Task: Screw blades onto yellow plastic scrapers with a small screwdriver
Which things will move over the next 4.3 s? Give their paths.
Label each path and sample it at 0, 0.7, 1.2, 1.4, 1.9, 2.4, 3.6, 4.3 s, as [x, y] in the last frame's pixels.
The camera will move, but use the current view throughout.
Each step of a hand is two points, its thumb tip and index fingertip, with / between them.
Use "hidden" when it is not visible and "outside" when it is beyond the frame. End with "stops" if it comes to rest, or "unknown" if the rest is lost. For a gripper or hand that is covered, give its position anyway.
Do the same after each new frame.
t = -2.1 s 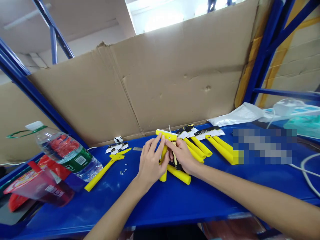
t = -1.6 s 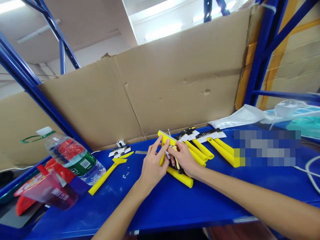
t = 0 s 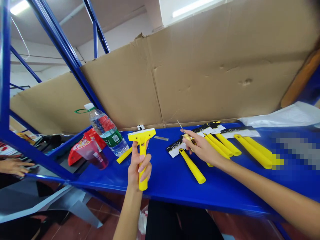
yellow plastic scraper: [142, 157] [131, 175] [132, 173] [135, 171] [133, 171] [133, 171] [149, 170] [143, 173]
black and yellow screwdriver: [187, 137] [160, 142] [162, 142] [166, 137] [161, 142] [163, 139] [173, 136] [178, 138]
left hand: [144, 155]/[137, 138] [131, 167]/[125, 156] [132, 166]/[127, 155] [134, 165]/[130, 153] [132, 165]/[128, 153] [131, 165]/[128, 153] [148, 162]/[146, 151] [142, 165]/[140, 152]
right hand: [183, 139]/[180, 134] [158, 144]/[159, 141] [160, 143]/[161, 140] [163, 139]/[164, 136] [160, 144]/[161, 141] [161, 141]/[162, 137] [172, 138]/[174, 135] [177, 136]/[180, 134]

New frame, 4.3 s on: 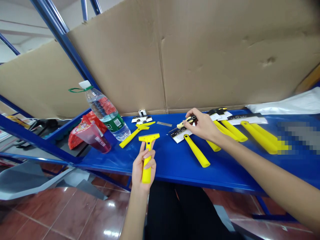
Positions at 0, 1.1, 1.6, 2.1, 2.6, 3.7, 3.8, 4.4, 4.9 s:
yellow plastic scraper: [147, 157] [147, 156] [149, 157] [157, 154] [160, 154] stops
tiny metal screw: [167, 134] [167, 134] [167, 130] [164, 128] [162, 134] hidden hidden hidden hidden
left hand: [147, 150]/[144, 137] [146, 150]/[144, 137] [149, 149]/[146, 138] [157, 146]/[157, 136] [159, 145]/[159, 135] [161, 147]/[160, 134] stops

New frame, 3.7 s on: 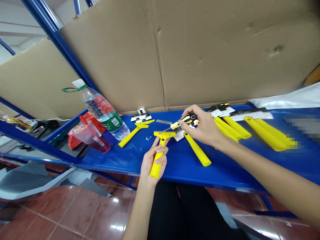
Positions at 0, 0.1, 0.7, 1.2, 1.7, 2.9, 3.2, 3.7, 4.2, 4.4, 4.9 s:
yellow plastic scraper: [159, 153] [159, 153] [160, 153] [161, 153] [168, 140] [188, 127] [188, 128] [187, 128] stops
black and yellow screwdriver: [181, 123] [181, 123] [181, 124] [182, 123] [187, 94] [200, 83] [196, 85] [198, 83] stops
left hand: [160, 146]/[158, 133] [160, 145]/[158, 132] [160, 146]/[158, 133] [161, 146]/[158, 133] [175, 133]/[168, 118] [192, 123]/[192, 111] [192, 123]/[193, 111] [191, 123]/[191, 112] [190, 122]/[189, 110] stops
right hand: [180, 122]/[185, 118] [181, 122]/[185, 118] [181, 125]/[184, 120] [181, 126]/[184, 120] [182, 96]/[182, 85] [196, 88]/[194, 80] [190, 90]/[190, 81] [192, 90]/[190, 78] [192, 89]/[190, 78] [191, 89]/[191, 74] [193, 91]/[190, 77]

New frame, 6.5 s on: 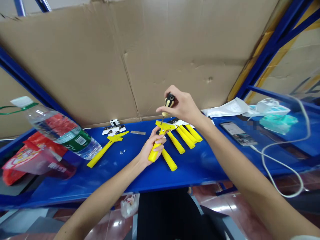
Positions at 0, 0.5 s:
yellow plastic scraper: [159, 140] [175, 162]
black and yellow screwdriver: [167, 105] [192, 124]
left hand: [163, 136]/[160, 124] [184, 159]/[175, 138]
right hand: [156, 112]/[163, 100] [181, 136]/[193, 111]

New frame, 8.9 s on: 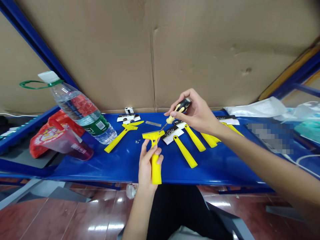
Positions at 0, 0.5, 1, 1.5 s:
yellow plastic scraper: [155, 156] [161, 155] [164, 156] [164, 155]
black and yellow screwdriver: [177, 112] [185, 113] [191, 114] [195, 114]
tiny metal screw: [159, 132] [167, 132] [171, 133] [173, 132]
left hand: [157, 145]/[149, 138] [163, 145]/[155, 136] [166, 145]/[159, 136] [167, 145]/[159, 135]
right hand: [172, 115]/[182, 104] [181, 115]/[190, 105] [186, 120]/[196, 106] [190, 121]/[199, 107]

